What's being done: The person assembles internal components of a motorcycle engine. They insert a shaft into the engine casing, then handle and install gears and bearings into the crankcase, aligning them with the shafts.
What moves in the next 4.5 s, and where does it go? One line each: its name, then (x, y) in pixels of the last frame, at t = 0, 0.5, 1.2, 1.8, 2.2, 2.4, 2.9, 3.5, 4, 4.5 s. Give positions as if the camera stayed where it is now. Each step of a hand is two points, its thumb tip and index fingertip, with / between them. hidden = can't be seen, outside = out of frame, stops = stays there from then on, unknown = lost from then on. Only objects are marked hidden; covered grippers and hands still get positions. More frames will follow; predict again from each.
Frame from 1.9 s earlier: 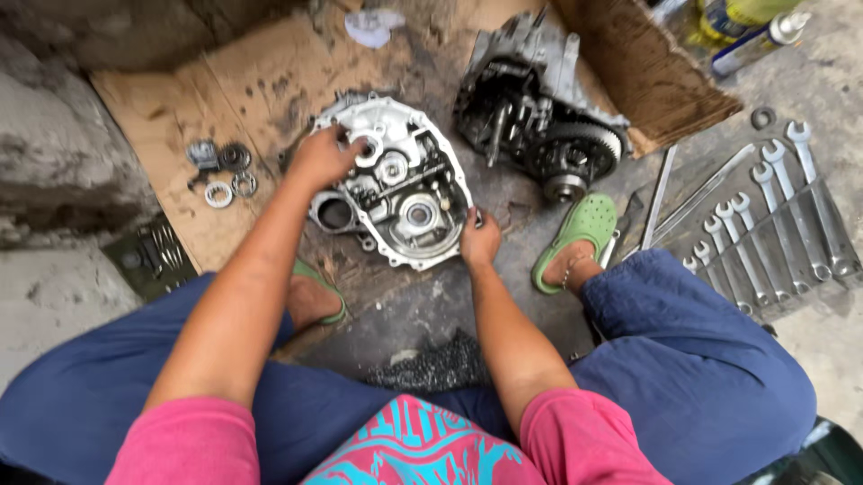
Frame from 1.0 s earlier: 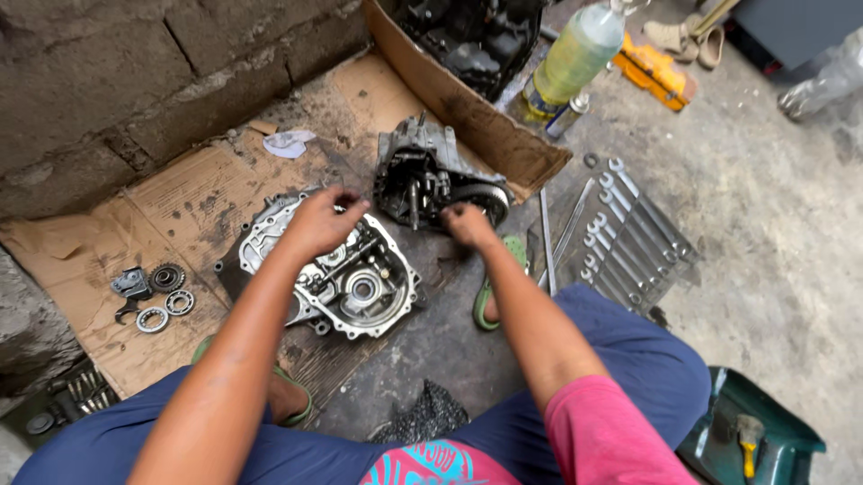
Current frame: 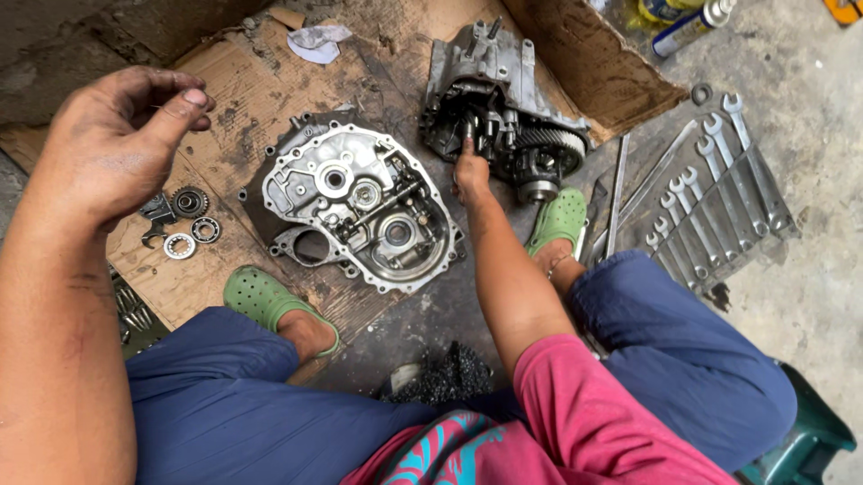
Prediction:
open silver casing half: (359, 205) (359, 205) (359, 205) (359, 205) (359, 205) (359, 205) (359, 205) (329, 199) (309, 174) (297, 170)
left hand: (195, 98)/(195, 89) (176, 118)/(172, 111) (133, 171)/(135, 167) (150, 167)/(141, 153) (150, 174)/(137, 161) (131, 187)/(112, 170) (109, 199)/(81, 181) (79, 234)/(54, 218) (122, 198)/(111, 191) (308, 203)/(251, 226)
right hand: (468, 120)/(454, 163) (464, 128)/(461, 165) (470, 140)/(461, 174) (467, 142)/(459, 175) (468, 145)/(462, 179) (475, 148)/(460, 176) (468, 222)/(467, 233) (452, 226)/(431, 219) (439, 200)/(418, 193) (392, 173)/(428, 171)

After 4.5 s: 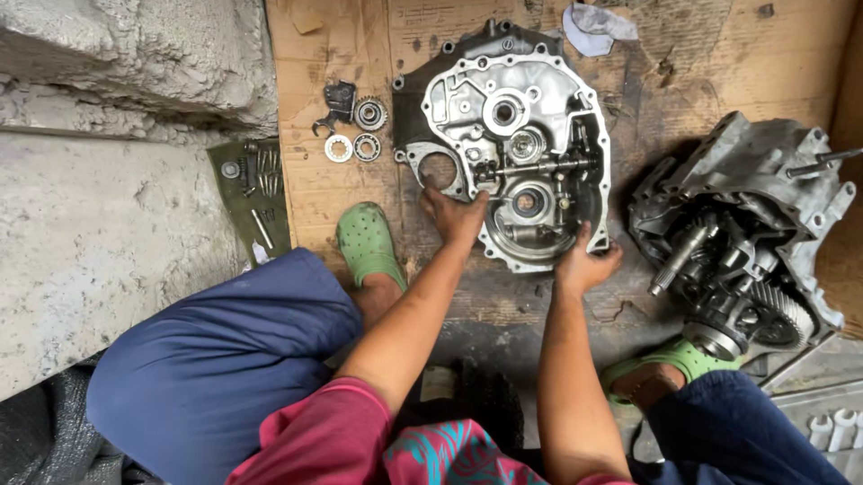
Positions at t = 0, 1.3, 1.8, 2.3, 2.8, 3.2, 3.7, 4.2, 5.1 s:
open silver casing half: (512, 155) (518, 144) (528, 131) (505, 110) (482, 94) (478, 94) (500, 95) (493, 89) (517, 89)
left hand: (490, 184)/(424, 168) (507, 211)/(501, 218) (509, 182)/(504, 186) (480, 166)/(477, 171) (439, 141)/(433, 143) (430, 150)/(431, 161) (455, 154)/(458, 167) (469, 147)/(459, 151) (735, 59)/(685, 0)
right hand: (592, 211)/(627, 230) (600, 207)/(620, 219) (604, 206)/(618, 210) (571, 187)/(606, 203) (528, 183)/(553, 199) (505, 193)/(546, 198) (543, 190)/(574, 196) (545, 169)/(604, 172) (633, 257)/(660, 239)

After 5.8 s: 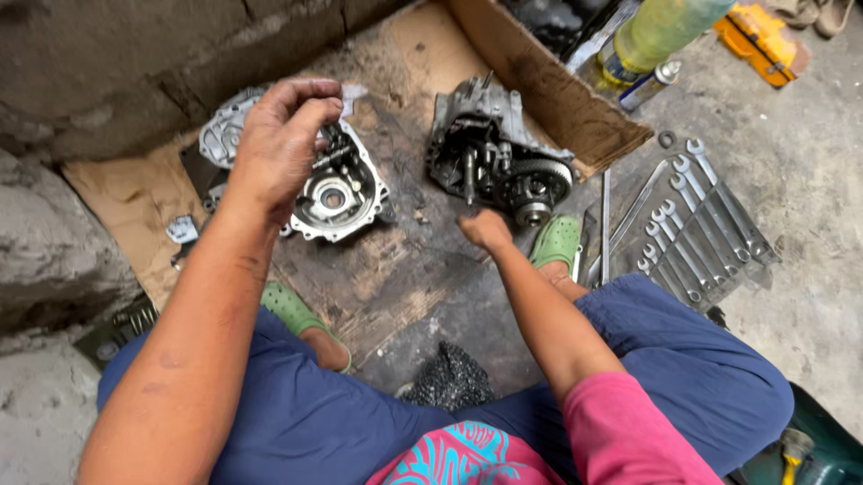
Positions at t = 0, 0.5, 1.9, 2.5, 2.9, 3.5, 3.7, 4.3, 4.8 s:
gearbox housing with gears and shafts: (494, 148) (497, 150) (481, 171) (488, 170) (503, 163) (495, 167) (497, 166) (483, 169) (485, 166)
left hand: (328, 106)/(335, 95) (278, 134)/(294, 126) (369, 139)/(376, 134) (493, 125)/(473, 116) (514, 153)/(480, 121) (502, 152)/(473, 140) (497, 154)/(470, 145) (489, 160)/(463, 152) (494, 154)/(467, 147)
right hand: (448, 212)/(472, 213) (461, 139)/(456, 167) (463, 192)/(475, 212) (463, 185)/(471, 210) (471, 196)/(476, 217) (466, 199)/(477, 224) (489, 205)/(486, 207) (508, 198)/(518, 191) (546, 183)/(545, 171)

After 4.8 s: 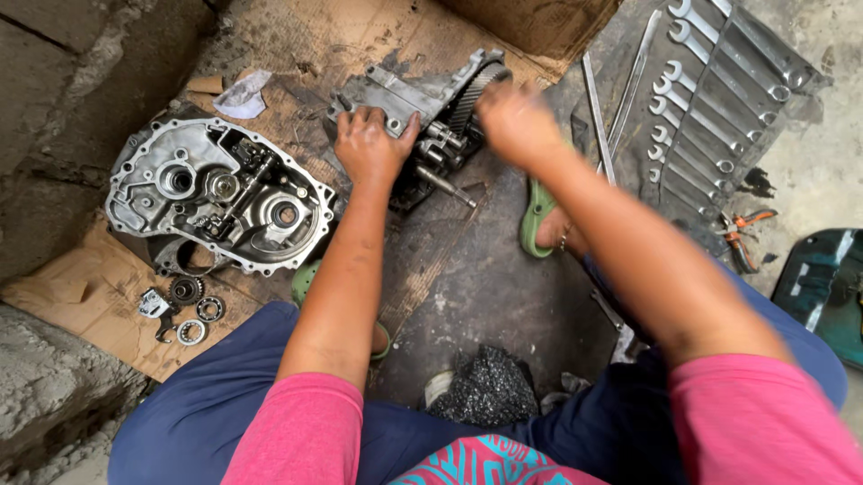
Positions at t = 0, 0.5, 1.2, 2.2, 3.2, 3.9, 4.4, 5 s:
gearbox housing with gears and shafts: (418, 121) (425, 119) (429, 118) (440, 105) (432, 117) stops
left hand: (415, 109)/(381, 112) (412, 109)/(379, 110) (410, 114)/(375, 115) (401, 136)/(385, 131) (400, 128)/(378, 131) (393, 135)/(374, 136) stops
right hand: (493, 117)/(488, 102) (763, 119)/(783, 126) (791, 262)/(807, 266) (504, 143)/(505, 151) (504, 170)/(524, 128) (518, 141)/(499, 178) (513, 172)/(543, 137) (499, 165)/(505, 173)

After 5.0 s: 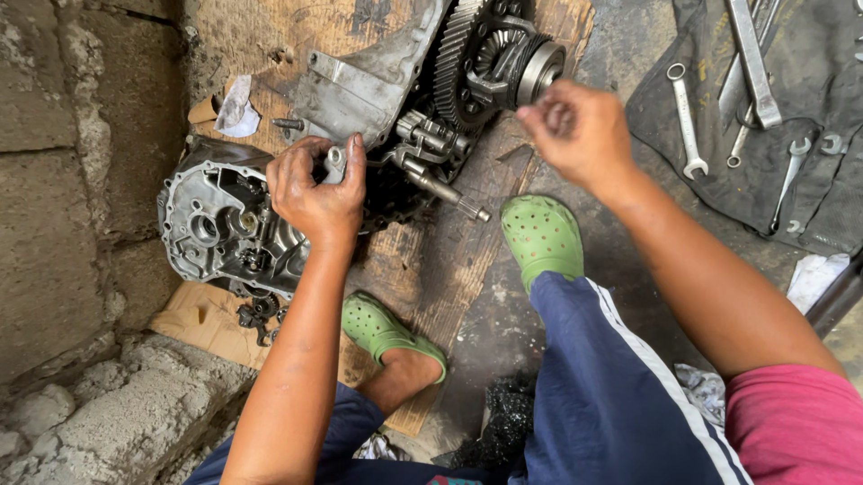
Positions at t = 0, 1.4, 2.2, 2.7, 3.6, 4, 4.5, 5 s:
left hand: (352, 138)/(328, 149) (314, 153)/(330, 149) (317, 143)/(324, 146) (315, 144)/(320, 143) (406, 203)/(380, 182) (395, 168)/(378, 162) (379, 164)/(384, 167) (391, 157)/(392, 161)
right hand: (524, 115)/(540, 120) (460, 137)/(455, 138) (434, 174)/(433, 202) (430, 181)/(453, 205) (469, 160)/(471, 167) (458, 147)/(449, 150) (444, 151)/(438, 146) (451, 157)/(443, 154)

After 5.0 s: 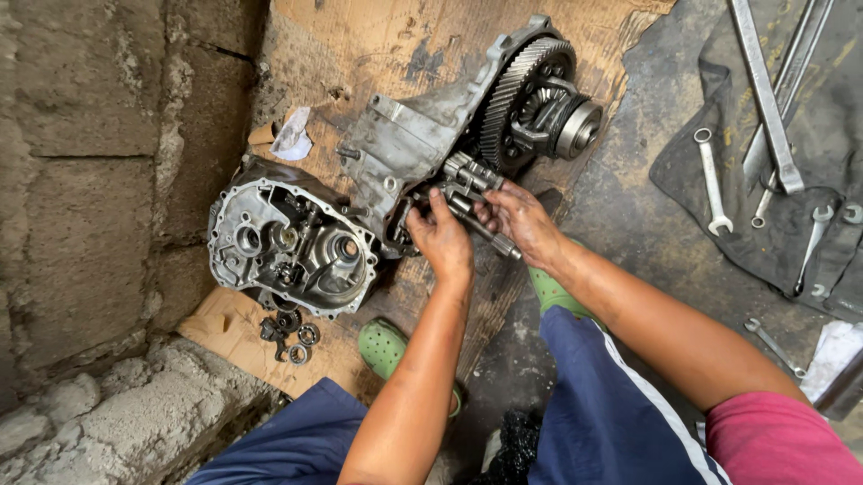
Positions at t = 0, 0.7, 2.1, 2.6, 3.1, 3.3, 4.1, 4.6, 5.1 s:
left hand: (434, 192)/(433, 196) (438, 197)/(426, 199) (427, 199)/(438, 219) (434, 199)/(437, 212) stops
right hand: (489, 197)/(482, 193) (486, 194)/(481, 196) (492, 193)/(490, 201) (495, 194)/(488, 194) (492, 191)/(489, 194) (493, 190)/(489, 192) (488, 197)/(485, 203) (499, 206)/(495, 170) (502, 208)/(500, 175)

